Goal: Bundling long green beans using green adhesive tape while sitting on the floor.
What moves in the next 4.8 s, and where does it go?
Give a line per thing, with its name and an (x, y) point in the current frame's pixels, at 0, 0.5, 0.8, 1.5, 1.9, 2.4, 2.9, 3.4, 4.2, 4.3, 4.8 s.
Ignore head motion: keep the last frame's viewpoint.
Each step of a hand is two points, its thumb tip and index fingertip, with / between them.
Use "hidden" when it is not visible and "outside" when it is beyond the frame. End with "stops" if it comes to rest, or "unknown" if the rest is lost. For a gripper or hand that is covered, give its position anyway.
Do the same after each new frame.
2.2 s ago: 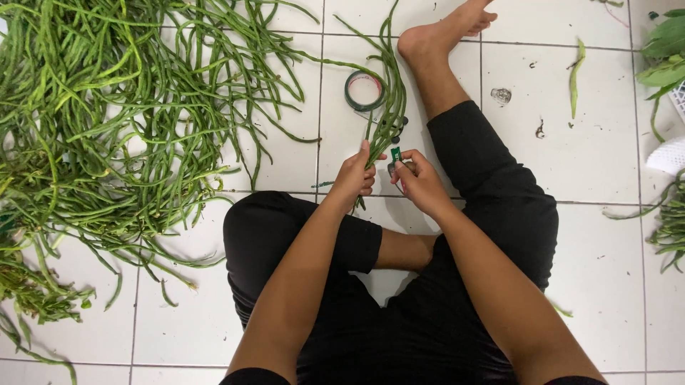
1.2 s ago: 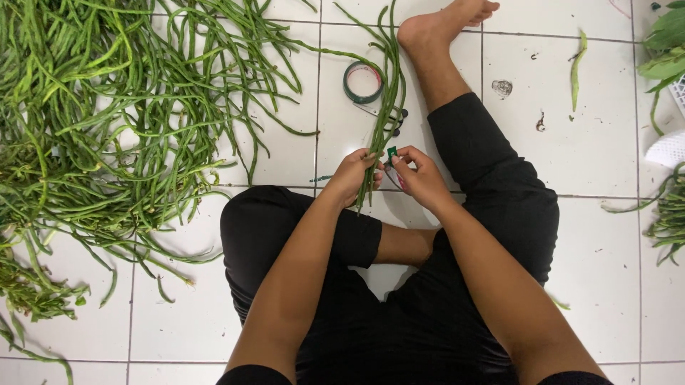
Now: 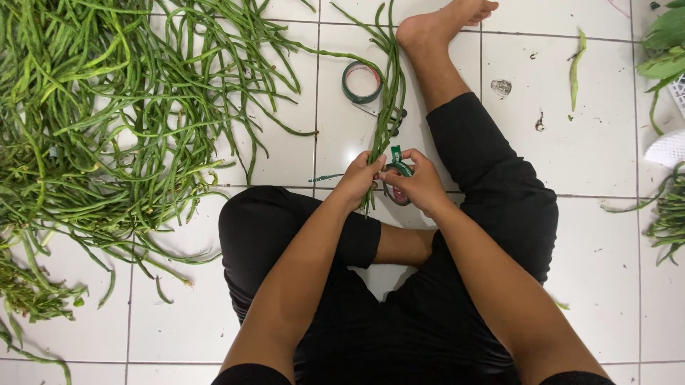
bunch of long green beans: (385, 111) (384, 112) (379, 108) (367, 107) (381, 108) (383, 108) (383, 103) (384, 103) (392, 107) (394, 108) (384, 111)
green tape roll: (397, 183) (387, 181) (391, 178) (388, 183) (390, 177) (385, 174) (389, 170) (385, 172) (389, 178) (389, 178) (388, 184)
left hand: (384, 154)/(386, 160) (384, 150)/(381, 159) (368, 148)/(368, 153) (357, 141)/(353, 151) (380, 160)/(374, 162) (374, 160)/(372, 165) (366, 146)/(367, 155) (369, 149)/(368, 159) (381, 160)/(382, 166) (375, 155)/(381, 168) (367, 155)/(375, 161)
right hand: (384, 177)/(394, 161) (371, 188)/(379, 173) (390, 167)/(383, 168) (389, 170)/(379, 167) (388, 171)/(377, 166) (379, 172)/(375, 164) (392, 159)/(385, 167) (391, 159)/(384, 164) (384, 166)/(379, 173) stops

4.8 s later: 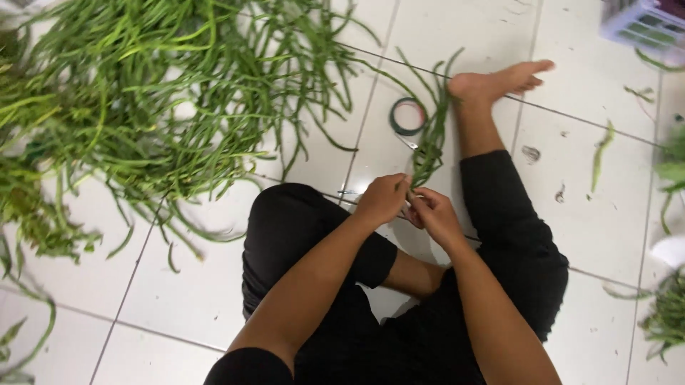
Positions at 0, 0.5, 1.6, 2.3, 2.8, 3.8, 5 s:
green tape roll: (415, 212) (413, 212) (396, 186) (418, 168) (426, 175) (425, 200) (411, 194)
left hand: (406, 180)/(410, 187) (405, 176)/(405, 185) (412, 181)/(407, 189) (416, 192)/(418, 192) (405, 184)/(397, 184) (403, 170)/(411, 178) (414, 173)/(404, 168)
right hand: (413, 196)/(405, 198) (413, 197)/(411, 194) (417, 199)/(411, 191) (426, 185)/(431, 169) (431, 183)/(435, 192) (433, 196)/(427, 191) (407, 199)/(411, 184)

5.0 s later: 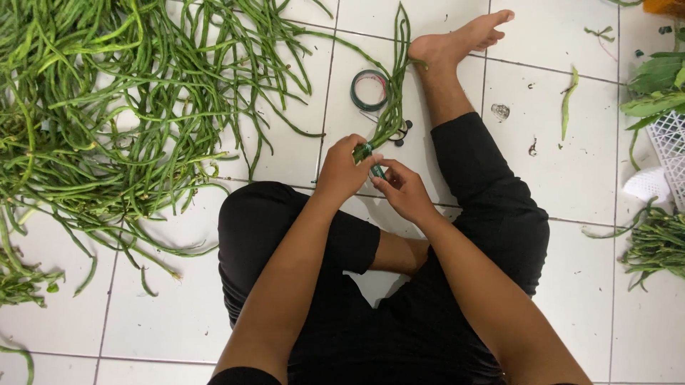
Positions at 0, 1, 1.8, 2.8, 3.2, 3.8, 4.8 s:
bunch of long green beans: (391, 115) (383, 117) (387, 123) (397, 136) (393, 131) (394, 129) (363, 145)
green tape roll: (379, 174) (363, 184) (359, 187) (371, 199) (363, 197) stops
small scissors with black handles: (392, 128) (396, 141) (409, 172) (405, 172) (419, 170) (390, 170) hidden
left hand: (377, 153)/(366, 149) (353, 151)/(354, 157) (356, 150)/(360, 153) (375, 162)/(377, 162) (363, 162)/(364, 167) (362, 164)/(361, 155) (343, 200)/(340, 212)
right hand: (375, 180)/(377, 164) (395, 142)/(399, 133) (412, 179)/(413, 174) (411, 176)/(411, 171) (427, 175)/(427, 171) (383, 182)/(385, 177) (354, 114)/(346, 129)

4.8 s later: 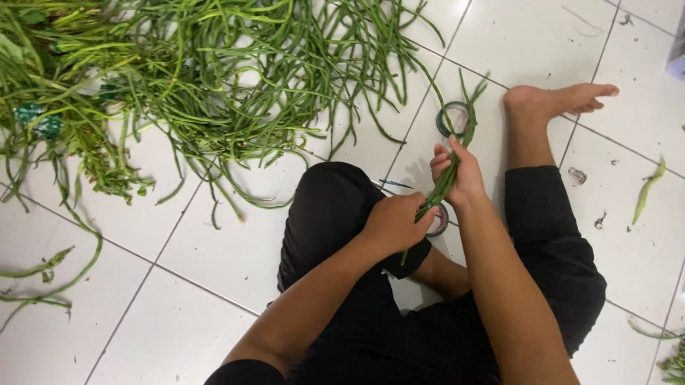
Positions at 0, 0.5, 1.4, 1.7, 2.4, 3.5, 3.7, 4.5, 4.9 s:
bunch of long green beans: (452, 166) (329, 89) (161, 198) stops
green tape roll: (433, 219) (433, 219) (433, 219) (433, 219) (418, 212) (457, 192) (457, 190) (461, 187) (461, 176)
left hand: (429, 206)/(418, 217) (307, 201)/(295, 181) (222, 234)/(193, 227) (323, 187)/(309, 169) (426, 181)/(413, 188) (455, 165)/(454, 164) (456, 154)/(457, 145) (456, 178)/(456, 173) (463, 178)/(456, 162)
right hand: (454, 135)/(441, 147) (301, 54)/(303, 21) (335, 136)/(330, 121) (455, 166)/(457, 155) (431, 207)/(439, 206) (447, 191)/(454, 168) (451, 192)/(460, 161) (450, 192)/(464, 160) (452, 190)/(471, 154)

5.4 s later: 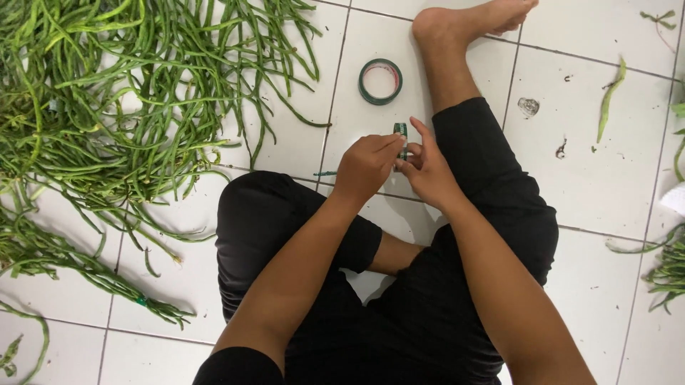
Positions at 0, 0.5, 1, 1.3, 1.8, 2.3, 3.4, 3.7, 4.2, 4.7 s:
green tape roll: (400, 144) (404, 154) (381, 146) stops
green tape roll: (380, 81) (380, 81) (380, 81) (380, 81) (380, 81) (380, 81) (380, 81) (380, 81) (380, 81) (411, 118)
left hand: (397, 147)/(403, 138) (368, 130)/(360, 110) (236, 144)/(211, 136) (205, 159)/(178, 146) (250, 237)/(238, 212) (255, 287)/(246, 276) (310, 239)/(240, 216) (315, 217)/(251, 191) (271, 268)/(246, 260) (263, 258)/(246, 250)
right hand: (402, 166)/(413, 120) (398, 162)/(403, 134) (373, 167)/(371, 135) (372, 166)/(375, 137) (461, 169)/(463, 160) (493, 256)/(520, 234) (527, 260)/(535, 243) (515, 241)/(525, 232) (394, 125)/(380, 98) (411, 128)/(414, 121)

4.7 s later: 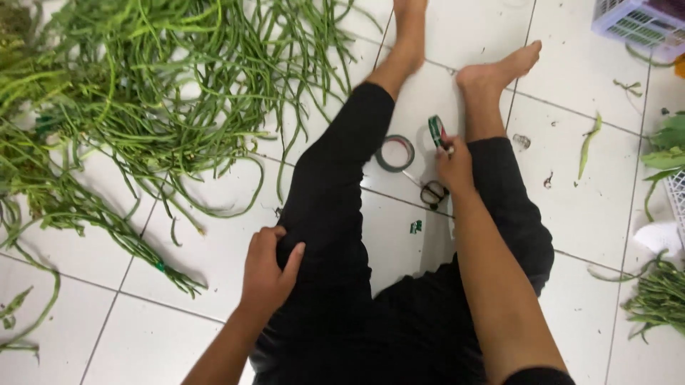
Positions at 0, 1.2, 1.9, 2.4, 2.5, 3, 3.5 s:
green tape roll: (439, 135) (335, 209) (215, 239) (199, 244) stops
left hand: (300, 239)/(284, 229) (325, 208)/(322, 184) (217, 234)/(194, 240) (326, 202)/(295, 168) (321, 192)/(293, 161) (260, 123)/(229, 111) (335, 130)/(344, 112)
right hand: (438, 144)/(442, 138) (355, 211)/(351, 182) (357, 189)/(360, 191) (341, 205)/(345, 203) (344, 200)/(348, 199) (347, 193)/(349, 196) (363, 192)/(363, 198)

